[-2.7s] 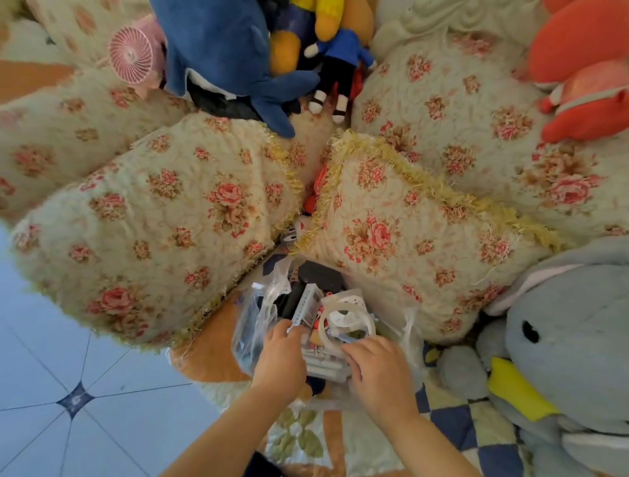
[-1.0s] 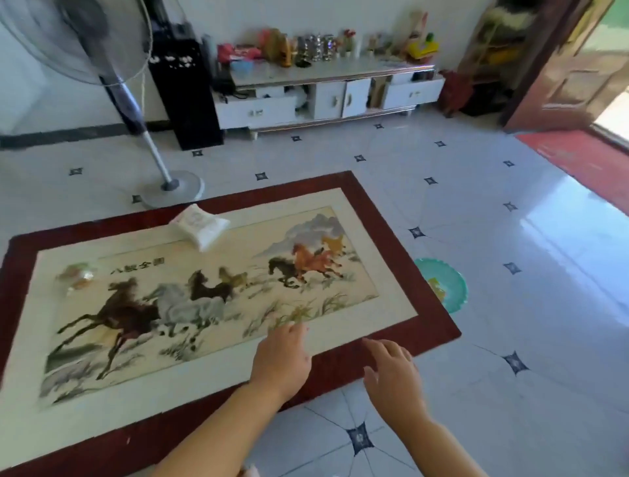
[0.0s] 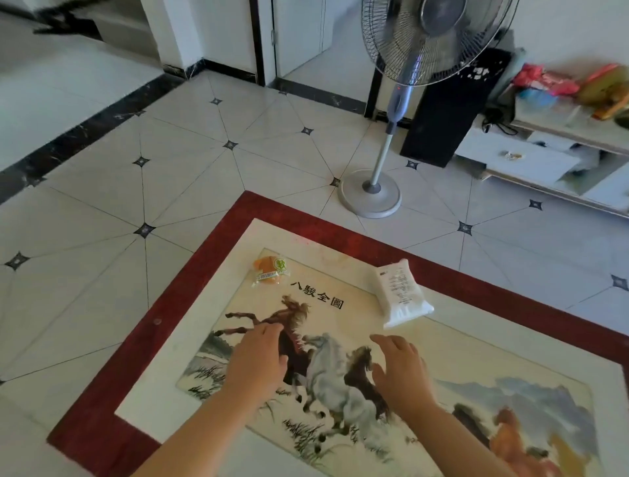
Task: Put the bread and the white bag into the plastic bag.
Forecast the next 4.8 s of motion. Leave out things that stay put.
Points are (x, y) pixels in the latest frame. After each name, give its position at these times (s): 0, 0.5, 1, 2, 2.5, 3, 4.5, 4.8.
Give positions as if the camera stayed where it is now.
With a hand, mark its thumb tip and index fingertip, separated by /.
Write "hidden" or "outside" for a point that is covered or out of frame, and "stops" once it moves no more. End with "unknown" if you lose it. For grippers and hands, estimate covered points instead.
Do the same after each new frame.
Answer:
wrapped bread with green label: (269, 269) (269, 269) (278, 277) outside hidden hidden hidden hidden
white soft packet: (402, 293) (402, 293) (397, 291) outside hidden hidden hidden hidden
left hand: (289, 345)/(283, 313) (282, 284)/(278, 250) (288, 288)/(283, 260) outside unknown
right hand: (375, 358)/(370, 329) (382, 297)/(395, 271) (379, 296)/(390, 271) outside unknown

